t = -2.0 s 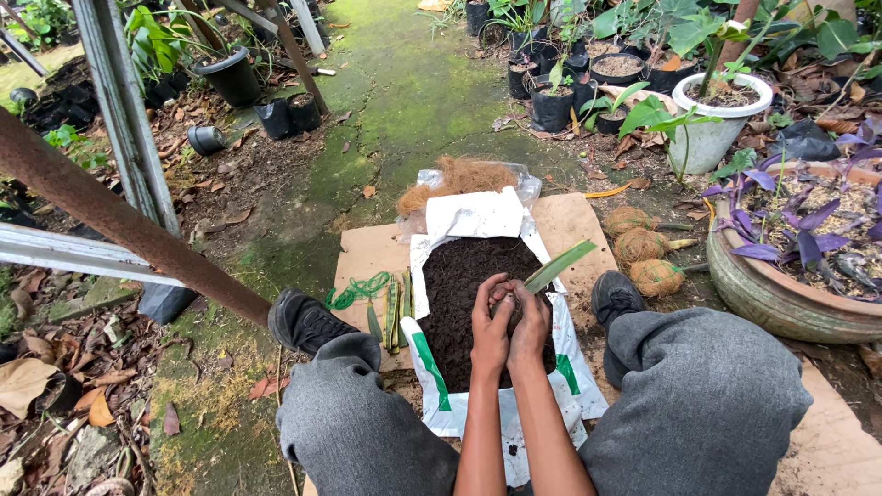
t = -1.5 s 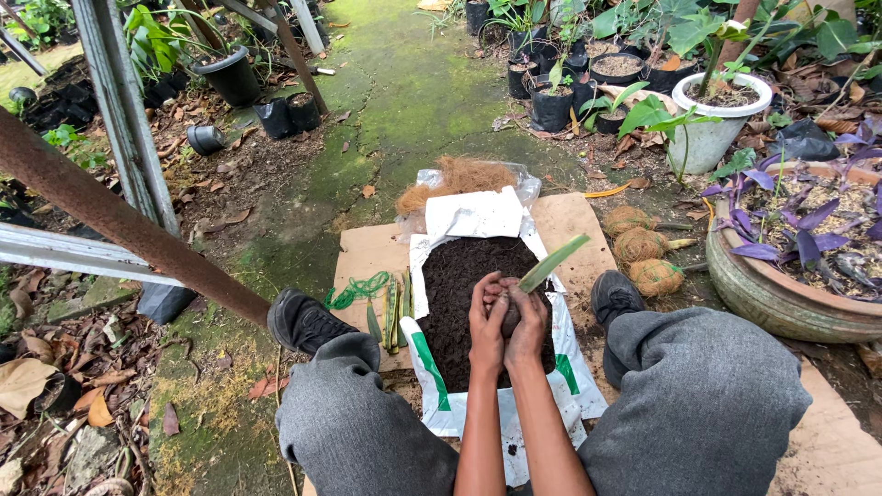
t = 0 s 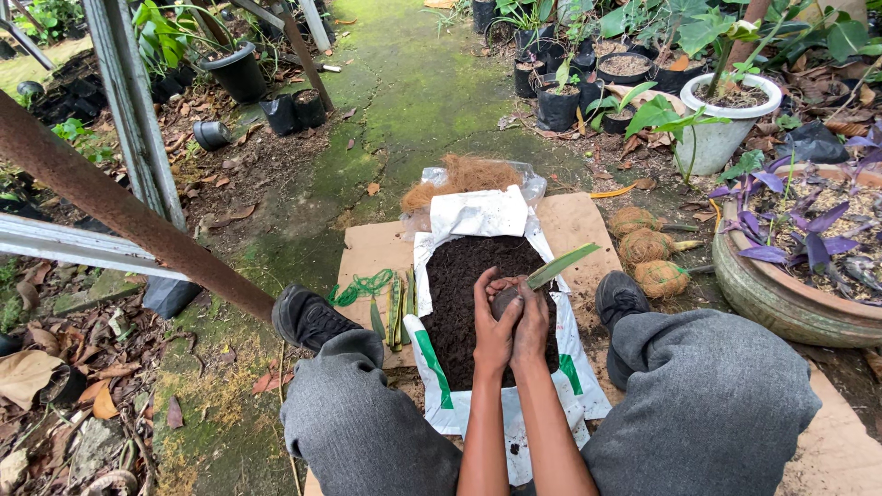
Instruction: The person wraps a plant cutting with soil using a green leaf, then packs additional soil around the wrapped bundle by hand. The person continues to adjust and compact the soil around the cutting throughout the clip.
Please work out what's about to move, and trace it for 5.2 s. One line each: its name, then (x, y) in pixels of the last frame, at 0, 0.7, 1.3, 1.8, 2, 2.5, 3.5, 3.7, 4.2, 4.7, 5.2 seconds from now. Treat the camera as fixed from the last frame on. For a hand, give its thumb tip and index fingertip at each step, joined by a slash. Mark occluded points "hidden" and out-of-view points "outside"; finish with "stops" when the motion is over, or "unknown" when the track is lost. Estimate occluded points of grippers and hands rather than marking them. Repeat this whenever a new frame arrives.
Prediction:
left hand: (520, 300)/(497, 270) (511, 303)/(488, 271) (504, 306)/(494, 273) (507, 302)/(491, 275) (510, 308)/(496, 275) (508, 309)/(490, 277) (498, 302)/(496, 281) (481, 322)/(498, 278) (483, 302)/(499, 280) (497, 317)/(502, 281) (479, 324)/(494, 280)

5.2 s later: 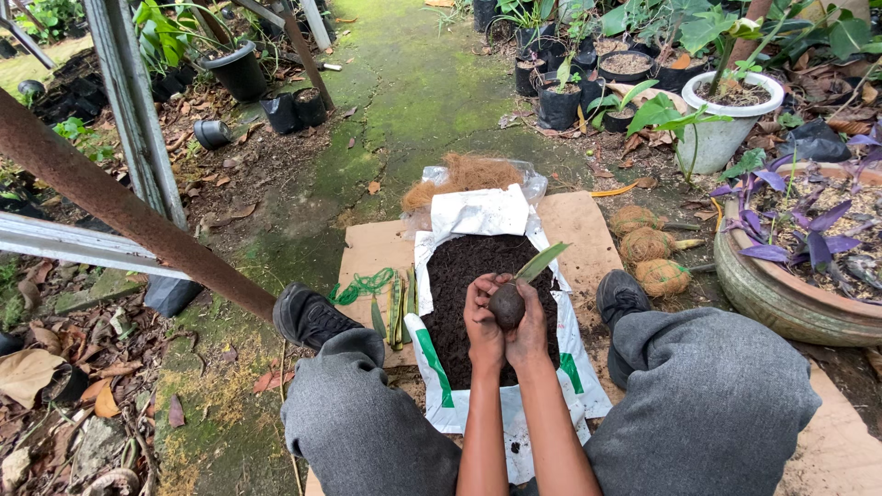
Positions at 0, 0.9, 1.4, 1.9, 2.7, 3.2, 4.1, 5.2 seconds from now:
left hand: (480, 322)/(495, 279) (479, 310)/(489, 278) (505, 296)/(484, 278) (503, 299)/(486, 278) (500, 300)/(487, 279) (496, 299)/(489, 279) stops

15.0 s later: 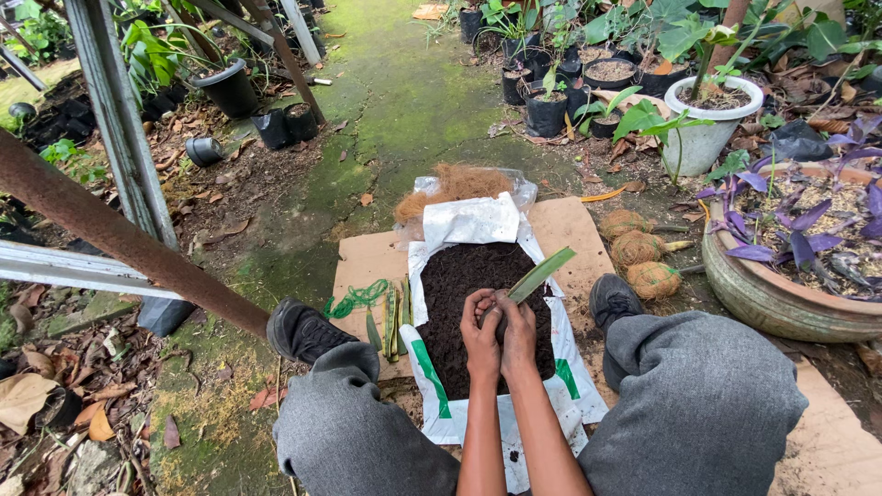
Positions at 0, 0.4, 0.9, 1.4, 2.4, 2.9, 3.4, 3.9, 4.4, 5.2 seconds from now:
soil ball with green leaf cutting: (496, 318) (497, 319) (498, 319) (499, 306) (550, 270) (564, 252) (549, 256) (501, 305) (485, 326) (490, 341)
left hand: (497, 310)/(492, 293) (498, 309)/(493, 294) (493, 308)/(486, 288) (506, 300)/(485, 268) (550, 256)/(546, 226) (557, 229)/(558, 219) (533, 229)/(544, 227) (485, 278)/(490, 269) (462, 308)/(471, 298) (472, 332)/(490, 323)
right hand: (503, 296)/(493, 299) (504, 295)/(493, 298) (508, 298)/(488, 303) (505, 278)/(497, 283) (567, 247)/(553, 245) (581, 235)/(561, 224) (565, 237)/(551, 232) (513, 282)/(500, 281) (511, 302)/(482, 306) (506, 319)/(489, 317)

